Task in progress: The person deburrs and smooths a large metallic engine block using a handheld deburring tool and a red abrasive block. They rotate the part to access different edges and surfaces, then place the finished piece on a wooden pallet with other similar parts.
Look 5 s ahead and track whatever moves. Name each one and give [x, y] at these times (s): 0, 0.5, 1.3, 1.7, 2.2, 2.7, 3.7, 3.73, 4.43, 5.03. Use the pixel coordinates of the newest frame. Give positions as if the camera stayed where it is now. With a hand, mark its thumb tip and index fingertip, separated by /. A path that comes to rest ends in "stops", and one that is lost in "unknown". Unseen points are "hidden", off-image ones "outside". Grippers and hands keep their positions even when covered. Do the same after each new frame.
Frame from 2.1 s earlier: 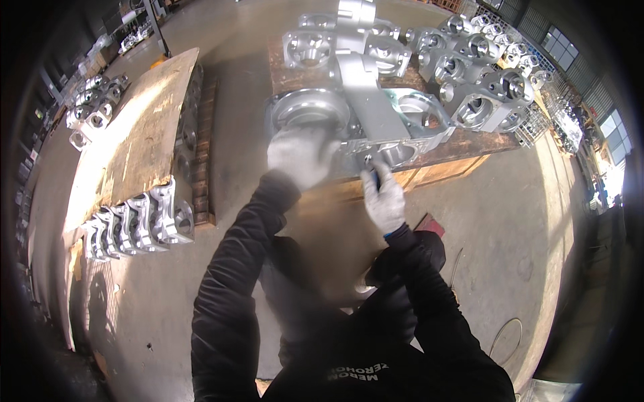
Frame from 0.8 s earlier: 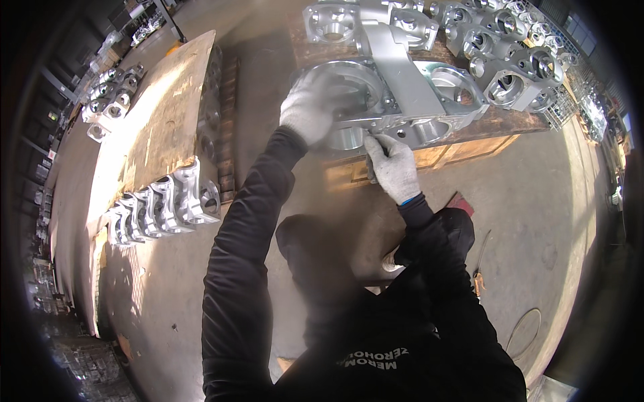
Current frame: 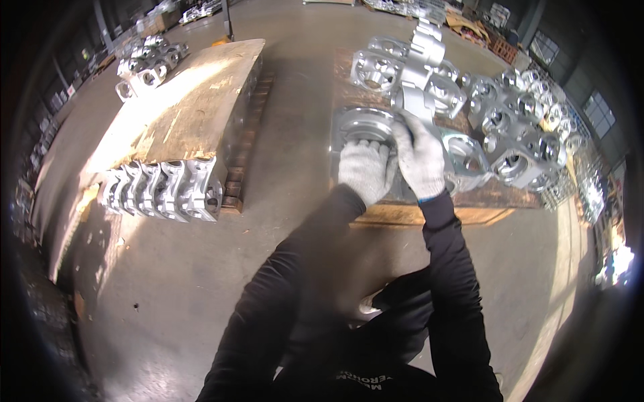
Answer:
large silver metal engine block: [408, 151] [396, 141] [402, 158] [406, 157] [409, 148] [399, 153] [398, 145] [398, 146] [405, 160] [409, 159]
blue-handled deburring tool: [404, 126] [346, 108] [344, 130] [426, 132] [492, 140] [478, 141] [487, 183] [487, 179] [463, 220] [433, 216]
left hand: [394, 161]/[377, 158] [396, 173]/[386, 160] [397, 178]/[389, 156] [395, 170]/[383, 154] [350, 115]/[334, 92] [333, 140]/[332, 144] [285, 143]/[288, 137] [287, 148]/[288, 139] [313, 116]/[307, 105] [471, 113]/[462, 100]
right hand: [394, 129]/[400, 117] [343, 115]/[353, 107] [352, 145]/[360, 132] [351, 169]/[352, 153] [475, 150]/[475, 139] [470, 135]/[472, 149] [484, 174]/[481, 170] [484, 171]/[481, 166] [456, 211]/[467, 210] [434, 210]/[431, 218]

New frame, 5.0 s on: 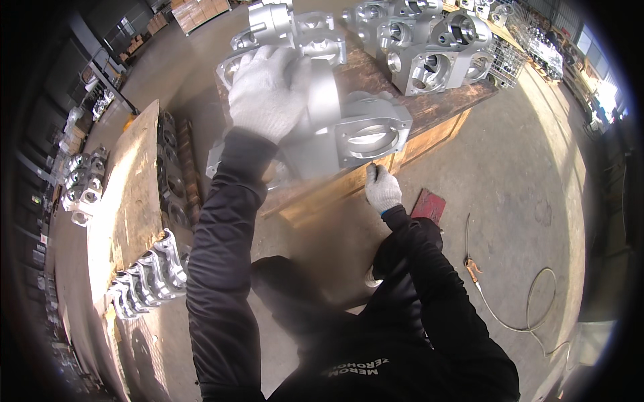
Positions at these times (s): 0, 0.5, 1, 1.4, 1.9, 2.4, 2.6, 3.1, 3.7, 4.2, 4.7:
large silver metal engine block: [310, 136] [315, 134] [317, 131] [313, 135] [311, 130] [298, 128] [290, 127] [293, 130] [293, 129] [297, 129] [300, 130]
blue-handled deburring tool: [373, 171] [351, 167] [399, 129] [398, 159] [385, 174] [392, 163] [374, 196] [385, 175] [373, 179] [377, 192] [315, 112]
left hand: [306, 63]/[293, 56] [307, 62]/[294, 54] [304, 62]/[293, 53] [303, 66]/[293, 55] [301, 66]/[284, 50] [264, 60]/[257, 47] [234, 61]/[235, 54] [239, 52]/[235, 53] [238, 51]/[235, 52] [240, 50]/[238, 50] [249, 51]/[243, 50]
right hand: [369, 166]/[374, 173] [343, 160]/[347, 167] [383, 131]/[380, 139] [391, 153]/[391, 158] [378, 165]/[381, 166] [404, 151]/[396, 152] [365, 191]/[370, 180] [378, 179]/[383, 167] [366, 184]/[367, 173] [370, 186]/[369, 183] [313, 121]/[311, 99]

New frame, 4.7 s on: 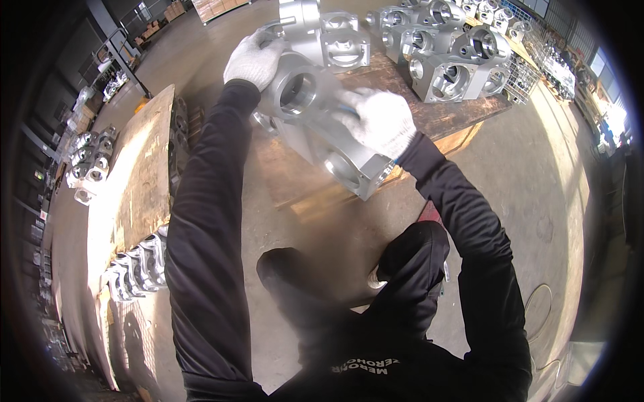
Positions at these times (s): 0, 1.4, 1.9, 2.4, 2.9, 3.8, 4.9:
large silver metal engine block: [320, 126] [306, 104] [323, 120] [309, 114] [318, 125] [293, 128] [309, 126]
blue-handled deburring tool: [344, 108] hidden [336, 83] [320, 118] [384, 124] [399, 192] [375, 183]
left hand: [282, 42]/[275, 40] [282, 40]/[277, 37] [282, 41]/[274, 39] [274, 42]/[268, 42] [257, 42]/[236, 48] [252, 112]/[243, 101] [259, 175]/[252, 179]
right hand: [341, 116]/[341, 95] [302, 135]/[305, 137] [324, 86]/[331, 82] [316, 124]/[323, 113] [377, 125]/[373, 123] [388, 186]/[384, 180] [374, 189]/[374, 174]

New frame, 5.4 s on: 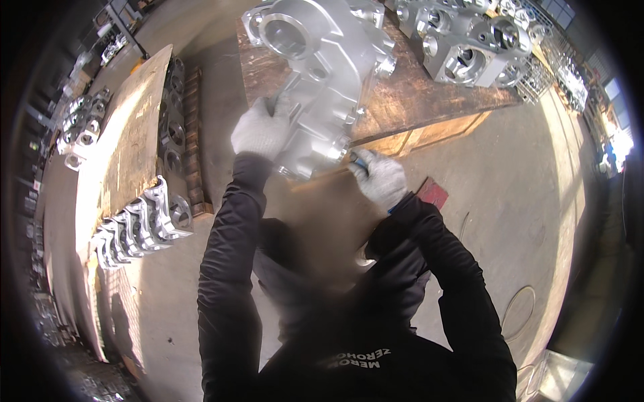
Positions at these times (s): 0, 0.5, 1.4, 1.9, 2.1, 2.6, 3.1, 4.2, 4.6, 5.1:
large silver metal engine block: [322, 85] [318, 84] [316, 90] [300, 88] [303, 91] [307, 90] [307, 90] [321, 90] stops
blue-handled deburring tool: [358, 161] [363, 140] [386, 162] [353, 144] [356, 137] [345, 140] [349, 152] [392, 120] [408, 93] [394, 122]
left hand: [286, 97]/[270, 108] [279, 96]/[265, 106] [271, 116]/[269, 125] [250, 86]/[237, 88] [252, 87]/[245, 91] [258, 87]/[246, 92] [260, 87]/[247, 91] outside stops
right hand: [353, 165]/[356, 151] [354, 152]/[356, 140] [379, 163]/[384, 154] [352, 154]/[356, 144] [354, 142]/[358, 137] [340, 141]/[347, 144] [340, 148]/[339, 146] [386, 117]/[389, 118] [398, 94]/[403, 93] [387, 118]/[390, 115]

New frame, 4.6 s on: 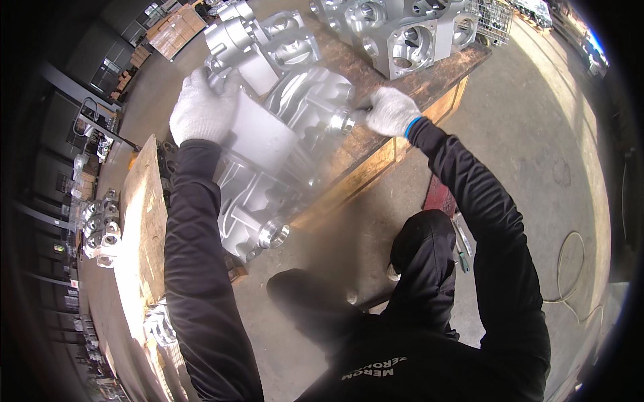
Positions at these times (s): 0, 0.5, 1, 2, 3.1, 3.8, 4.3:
large silver metal engine block: [274, 153] [272, 153] [276, 139] [271, 149] [273, 148] [259, 157] [259, 153]
blue-handled deburring tool: [364, 110] [366, 141] [367, 87] [360, 197] [366, 156] [269, 94] [229, 106]
left hand: [234, 72]/[201, 72] [235, 74]/[200, 72] [233, 77]/[203, 68] [215, 92]/[201, 87] [213, 80]/[206, 70] [209, 78]/[206, 68] [194, 80]/[205, 70]
right hand: [354, 117]/[361, 112] [358, 142]/[361, 135] [352, 87]/[349, 96] [353, 200]/[355, 192] [358, 162]/[361, 151] [265, 102]/[273, 95] [231, 119]/[242, 103]

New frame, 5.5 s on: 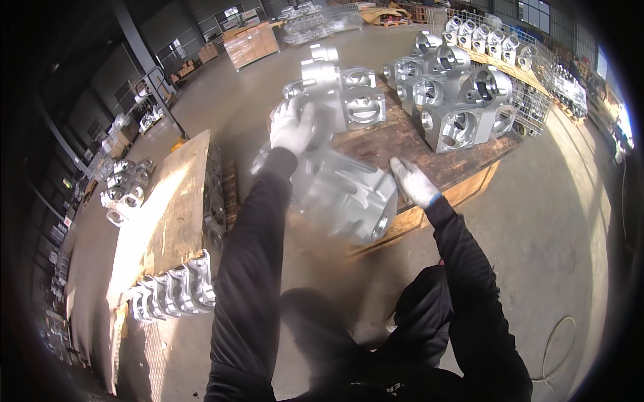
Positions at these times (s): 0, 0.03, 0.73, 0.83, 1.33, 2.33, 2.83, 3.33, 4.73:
blue-handled deburring tool: [399, 166] [397, 175] [356, 169] [355, 169] [346, 168] [386, 222] [380, 223] [373, 228] [349, 246]
left hand: [310, 108]/[303, 99] [311, 111]/[304, 101] [308, 120]/[304, 109] [308, 120]/[305, 108] [307, 120]/[304, 108] [375, 191]/[375, 184] [370, 193]/[367, 195] [372, 197]/[366, 200] [347, 253]/[349, 245]
right hand: [393, 162]/[393, 169] [391, 169]/[392, 171] [350, 175]/[347, 164] [350, 175]/[347, 163] [345, 174]/[340, 163] [393, 224]/[385, 213] [387, 228]/[380, 212] [383, 235]/[380, 230] [346, 252]/[349, 249]

